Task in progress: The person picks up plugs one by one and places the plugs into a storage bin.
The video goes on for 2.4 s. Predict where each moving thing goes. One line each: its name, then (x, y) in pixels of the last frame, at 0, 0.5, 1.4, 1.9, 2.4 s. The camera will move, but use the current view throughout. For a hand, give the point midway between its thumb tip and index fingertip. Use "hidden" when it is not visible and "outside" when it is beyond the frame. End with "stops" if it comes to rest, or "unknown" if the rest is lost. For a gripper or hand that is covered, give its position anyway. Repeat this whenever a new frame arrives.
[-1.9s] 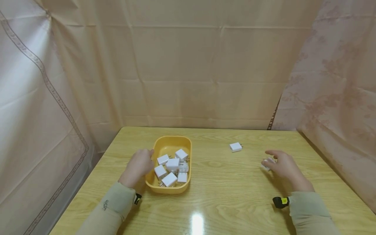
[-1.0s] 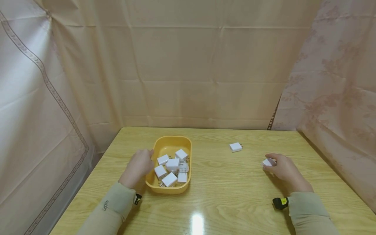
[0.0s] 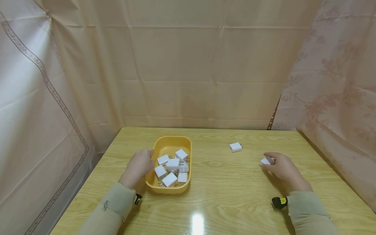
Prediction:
white plug adapter: (267, 161) (260, 158) (243, 151) (227, 150) (215, 146)
right hand: (262, 160) (256, 156) (240, 150) (224, 150) (211, 147)

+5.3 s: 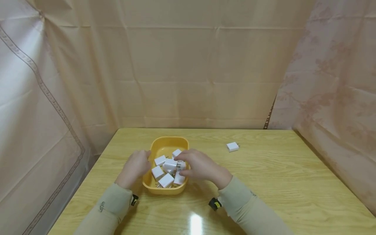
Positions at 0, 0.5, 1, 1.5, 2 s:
right hand: (177, 167) (179, 166) (184, 159) (192, 148) (204, 138)

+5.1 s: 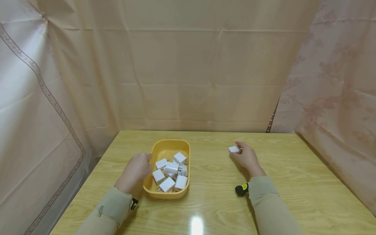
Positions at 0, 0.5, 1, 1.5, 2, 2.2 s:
white plug adapter: (234, 149) (235, 150) (234, 150) (235, 147) (234, 141) (235, 138)
right hand: (234, 147) (234, 148) (234, 148) (234, 145) (234, 139) (235, 136)

